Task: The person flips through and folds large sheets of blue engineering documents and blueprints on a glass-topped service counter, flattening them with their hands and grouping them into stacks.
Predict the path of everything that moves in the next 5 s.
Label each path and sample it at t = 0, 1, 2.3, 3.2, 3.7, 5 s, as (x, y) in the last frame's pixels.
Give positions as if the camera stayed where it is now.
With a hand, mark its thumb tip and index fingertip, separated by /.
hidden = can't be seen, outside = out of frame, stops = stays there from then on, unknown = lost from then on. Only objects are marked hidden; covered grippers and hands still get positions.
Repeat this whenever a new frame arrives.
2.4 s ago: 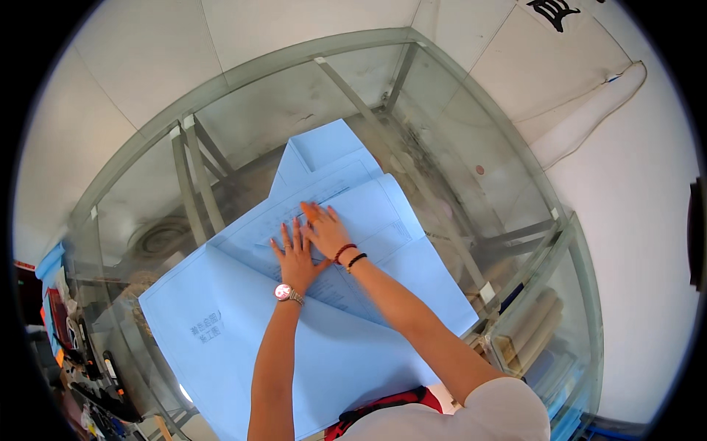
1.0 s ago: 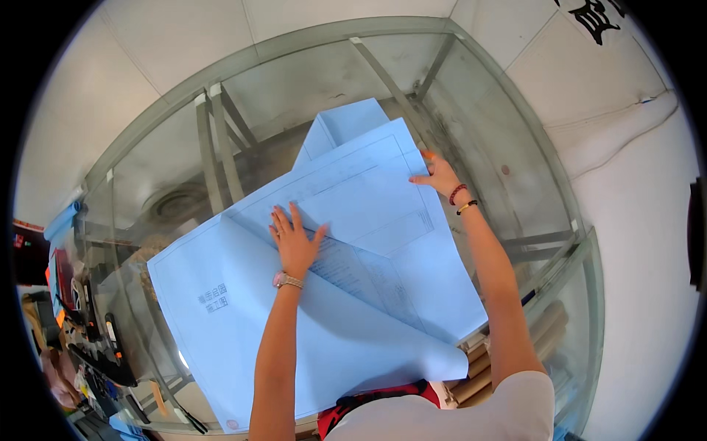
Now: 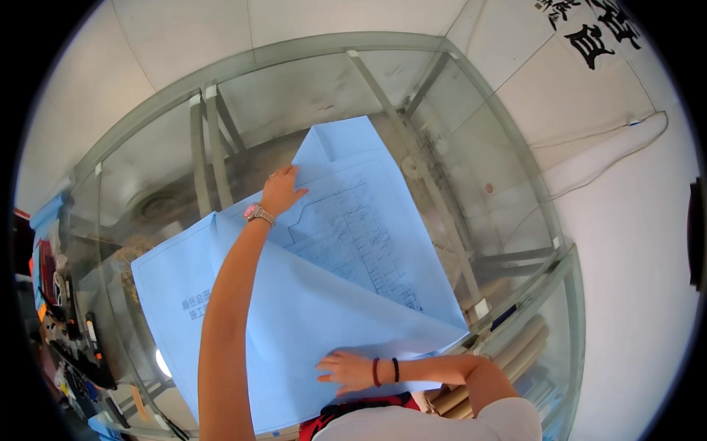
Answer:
blue blueprint set with large title cover: (300, 292) (300, 289) (305, 287) (317, 282) (312, 284) (296, 288)
left hand: (305, 191)/(297, 167) (260, 271)/(265, 266) (310, 232)/(314, 232) (340, 233)/(320, 198) (341, 241)/(317, 199) (297, 217)/(271, 199)
right hand: (338, 392)/(321, 379) (435, 243)/(426, 221) (335, 291)/(326, 264) (346, 222)/(346, 200) (323, 217)/(323, 195) (391, 197)/(391, 168)

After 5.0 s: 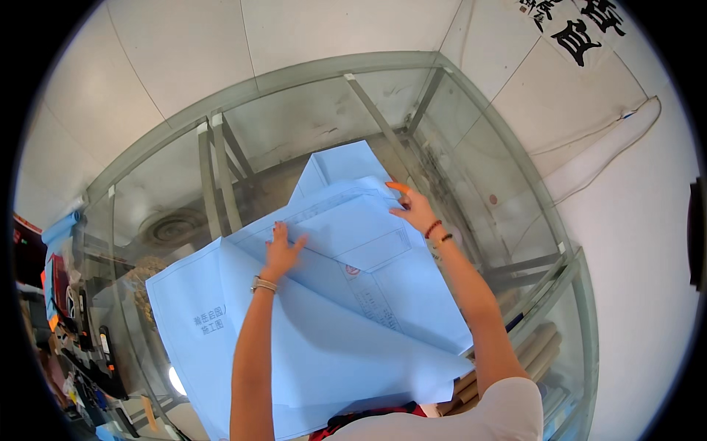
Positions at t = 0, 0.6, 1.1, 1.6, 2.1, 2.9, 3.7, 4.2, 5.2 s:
blue blueprint set with large title cover: (309, 303) (320, 297) (329, 293) (342, 293) (341, 294) (319, 298) (297, 364) (274, 399) (242, 396)
left hand: (310, 236)/(286, 219) (308, 213)/(293, 197) (317, 238)/(324, 237) (325, 258)/(330, 248) (349, 263)/(331, 223) (334, 260)/(296, 224) (254, 347)/(244, 328) (300, 325)/(295, 283) (244, 398)/(220, 397)
right hand: (399, 215)/(398, 188) (319, 394)/(298, 382) (333, 308)/(327, 281) (351, 249)/(358, 225) unknown

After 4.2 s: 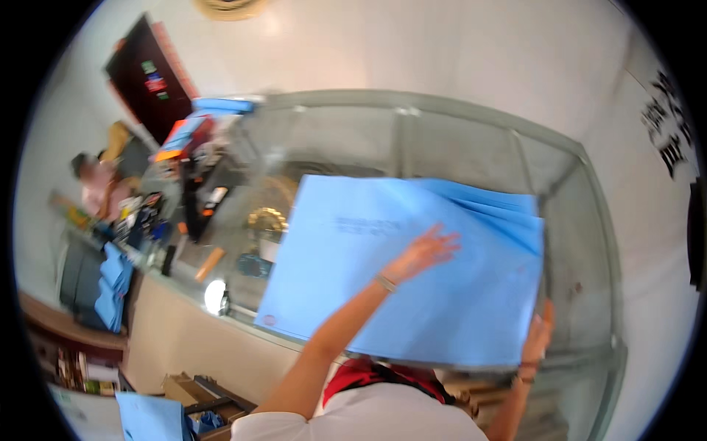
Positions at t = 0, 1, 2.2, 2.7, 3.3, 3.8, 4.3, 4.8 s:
blue blueprint set with large title cover: (407, 268) (366, 265) (366, 265) (366, 265) (366, 265) (401, 263) stops
left hand: (439, 246)/(444, 224) (310, 306)/(289, 293) unknown
right hand: (537, 320)/(548, 306) (445, 306)/(452, 281) (484, 329)/(498, 317) (527, 334)/(540, 330) (524, 337)/(537, 335) (516, 342)/(531, 337) (471, 277)/(485, 259) (427, 214)/(440, 199)

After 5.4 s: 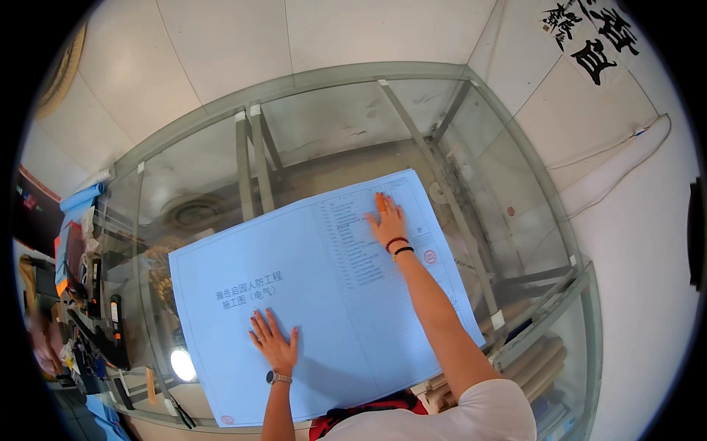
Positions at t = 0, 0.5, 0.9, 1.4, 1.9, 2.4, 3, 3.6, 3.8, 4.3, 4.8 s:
right hand: (365, 216)/(378, 193) (411, 213)/(426, 195) (458, 287)/(469, 270) (463, 304)/(475, 292) (437, 295)/(447, 282) (426, 293)/(433, 281) (440, 298)/(443, 290) (398, 347)/(396, 342) outside outside outside

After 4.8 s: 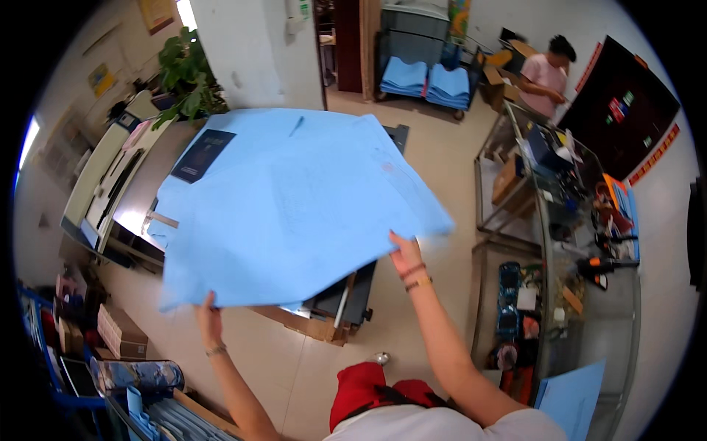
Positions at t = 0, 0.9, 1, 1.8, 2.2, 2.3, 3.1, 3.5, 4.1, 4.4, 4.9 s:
thick stack of blue blueprints with red stamp: (304, 215) (615, 311) (614, 320) outside outside outside outside (567, 440) (567, 439) outside outside

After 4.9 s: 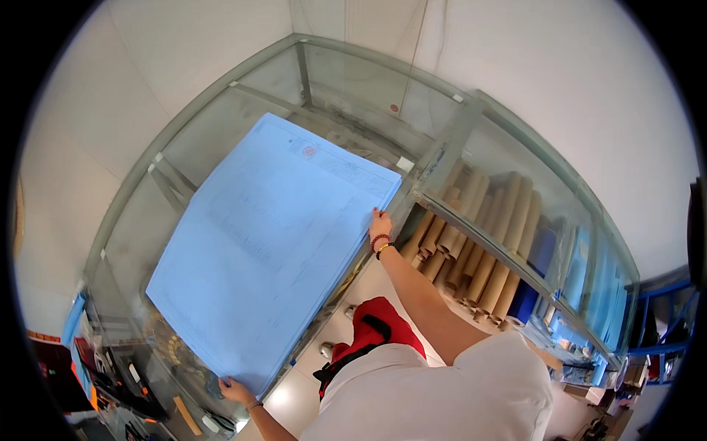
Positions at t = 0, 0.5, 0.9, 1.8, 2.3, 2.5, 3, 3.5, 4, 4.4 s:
thick stack of blue blueprints with red stamp: (271, 248) (267, 242) (272, 244) (257, 254) (222, 277) (215, 286) (209, 292) stops
left hand: (226, 377)/(219, 378) (223, 377)/(215, 377) (217, 374)/(222, 375) (222, 371)/(233, 370) (236, 358)/(243, 363) (240, 356)/(246, 358) (244, 353)/(249, 354) (241, 356)/(248, 357) stops
right hand: (375, 206)/(374, 215) (375, 207)/(372, 219) (378, 213)/(384, 212) (283, 280)/(275, 274) (224, 351)/(229, 342) (225, 351)/(230, 342) (224, 350)/(231, 341) (221, 352)/(228, 345) (227, 356)/(230, 348) (227, 357)/(229, 350)

